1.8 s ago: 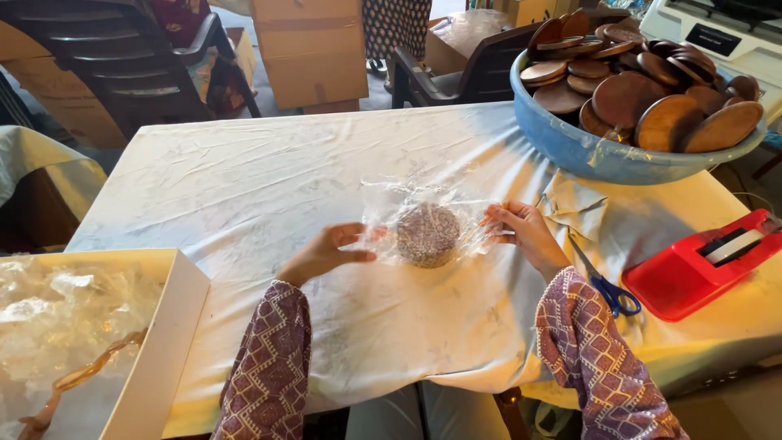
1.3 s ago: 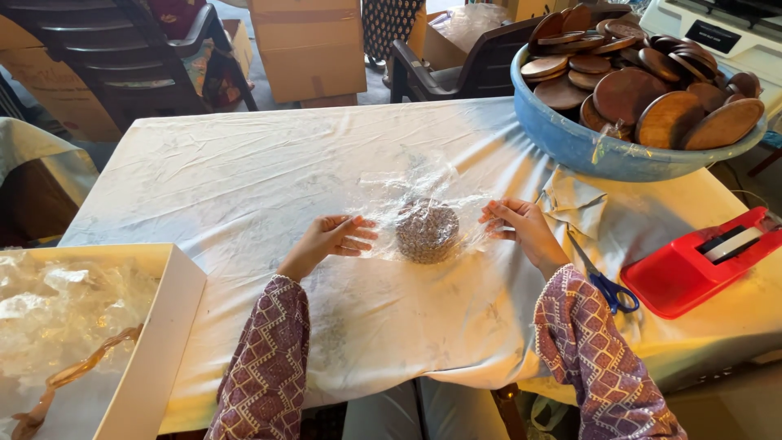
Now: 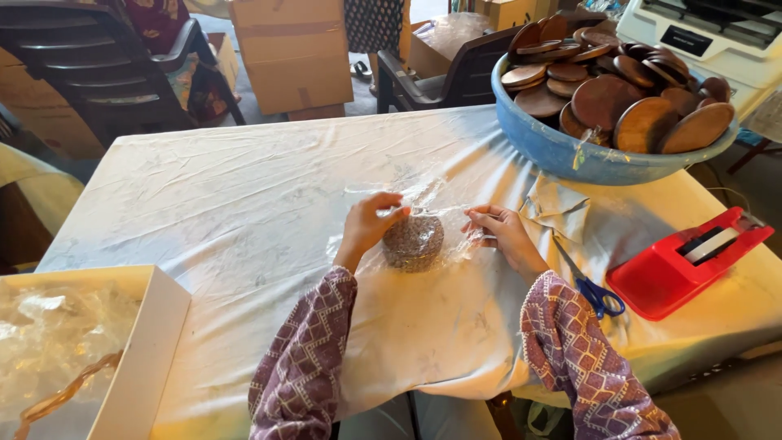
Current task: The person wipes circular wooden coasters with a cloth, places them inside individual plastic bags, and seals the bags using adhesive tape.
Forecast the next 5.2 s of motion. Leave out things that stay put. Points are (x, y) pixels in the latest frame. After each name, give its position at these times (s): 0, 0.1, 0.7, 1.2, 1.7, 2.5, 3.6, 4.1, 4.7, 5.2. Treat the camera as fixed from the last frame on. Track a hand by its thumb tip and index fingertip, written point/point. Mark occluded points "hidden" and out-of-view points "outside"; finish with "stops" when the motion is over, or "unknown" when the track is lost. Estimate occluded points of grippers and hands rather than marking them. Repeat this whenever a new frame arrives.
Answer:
clear bubble wrap sheet: (413, 225) (411, 224) (401, 229) (399, 224) (410, 220) (413, 233) (407, 243) (398, 245) (397, 247) (412, 242)
left hand: (407, 208)/(400, 199) (404, 212)/(399, 206) (401, 206)/(393, 207) (372, 188)/(370, 185) (381, 187)/(375, 176) (401, 223)/(401, 219) (373, 241)/(386, 228) (330, 203)/(311, 202) (353, 234)/(311, 199) (410, 247)/(398, 212)
right hand: (474, 213)/(468, 214) (474, 212)/(477, 200) (417, 237)/(411, 226) (421, 237)/(402, 218) (423, 240)/(402, 213) (421, 241)/(412, 221) (445, 234)/(435, 229) stops

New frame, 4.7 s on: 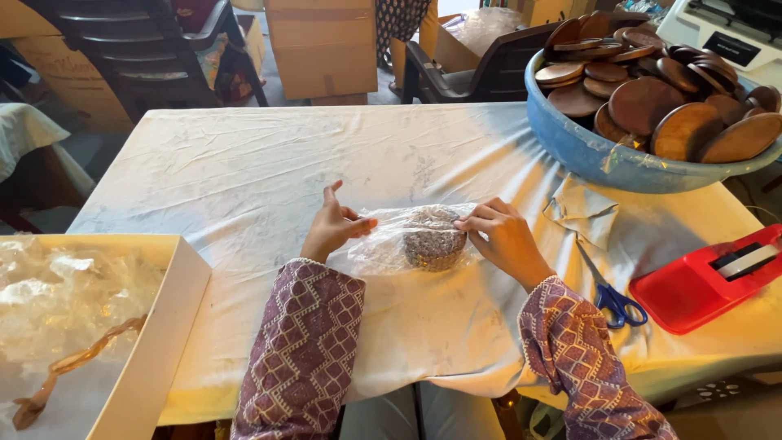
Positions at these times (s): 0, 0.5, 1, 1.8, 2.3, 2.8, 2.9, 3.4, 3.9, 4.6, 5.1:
clear bubble wrap sheet: (418, 237) (434, 233) stops
left hand: (375, 221)/(336, 184) (431, 238)/(422, 201) (440, 266)/(437, 230) (443, 262)/(437, 239) (438, 241)/(432, 232) (430, 222)/(428, 222) (431, 225)/(429, 223) (434, 229)/(427, 231) (436, 240)/(429, 236) (388, 244)/(407, 233) (437, 249)/(435, 206)
right hand: (467, 231)/(460, 226) (468, 231)/(460, 226) (470, 233)/(465, 225) (451, 249)/(450, 238) (449, 243)/(447, 232) (422, 269)/(426, 231) (423, 265)/(429, 231) (446, 243)/(444, 222) (451, 241)/(447, 232) (460, 255)/(446, 237) (457, 255)/(446, 238)

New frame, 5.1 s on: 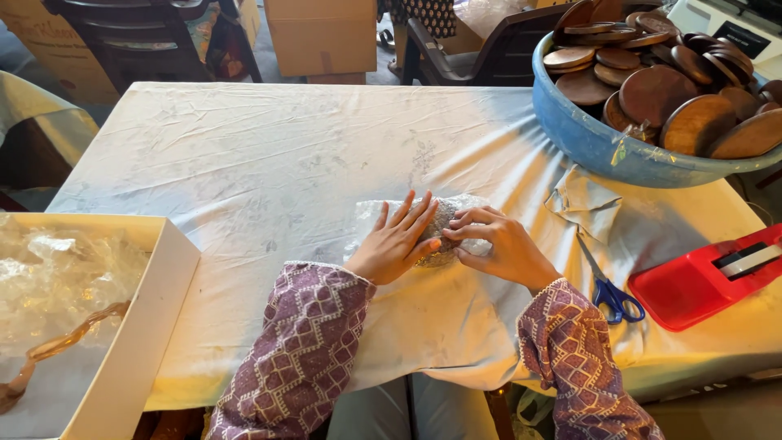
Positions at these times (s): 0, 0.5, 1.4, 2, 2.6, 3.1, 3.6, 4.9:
red tape dispenser: (710, 277) (710, 277) (710, 277) (710, 277) (710, 277) (708, 275) (703, 252) (686, 262)
left hand: (437, 244)/(436, 199) (448, 264)/(440, 202) (446, 259)/(451, 216) stops
right hand: (458, 251)/(447, 233) (459, 253)/(452, 237) (611, 252)/(597, 244) outside (761, 294)/outside (727, 306)/(705, 240) (708, 247)/(762, 198) (770, 288)/outside

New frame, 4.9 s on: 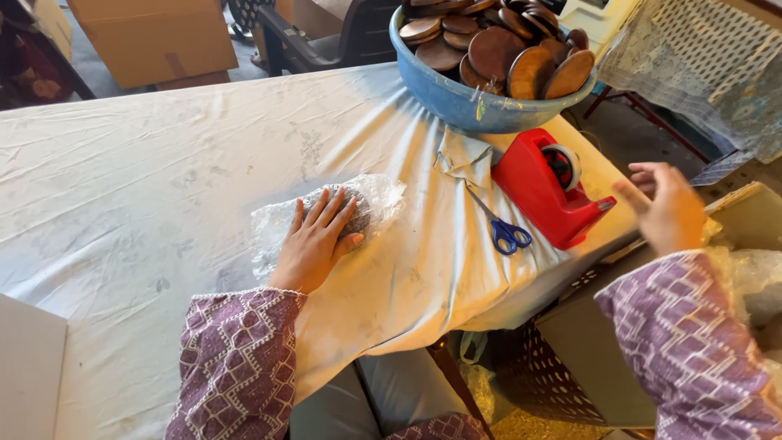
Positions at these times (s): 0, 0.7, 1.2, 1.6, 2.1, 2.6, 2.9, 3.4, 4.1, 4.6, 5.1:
strip of clear adhesive tape: hidden hidden hidden hidden hidden hidden hidden (609, 223) (590, 238) (397, 224) (352, 218)
left hand: (360, 238)/(352, 198) (362, 238)/(354, 199) (362, 238)/(355, 199) (362, 237)/(356, 198) (363, 237)/(356, 197) (364, 237)/(357, 197) (363, 237)/(356, 198) (364, 237)/(357, 197) (362, 236)/(355, 197) (365, 237)/(332, 180) (365, 240)/(323, 175)
right hand: (606, 190)/(632, 176) (608, 177)/(601, 192) (611, 186)/(604, 189) (614, 184)/(606, 186) (614, 186)/(607, 187) (622, 187)/(613, 183) (628, 205)/(634, 191) (620, 218)/(635, 217) (599, 238)/(615, 237) (400, 224)/(416, 213) (353, 209)/(369, 194)

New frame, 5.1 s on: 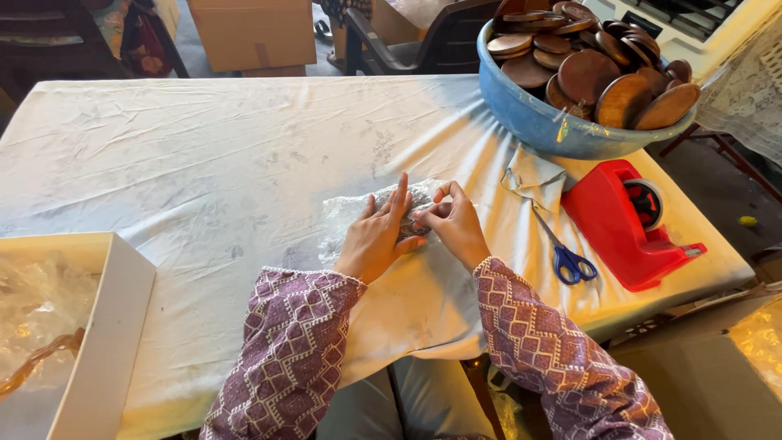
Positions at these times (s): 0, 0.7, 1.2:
right hand: (418, 212)/(436, 200) (414, 219)/(429, 211) (416, 225)/(443, 217)

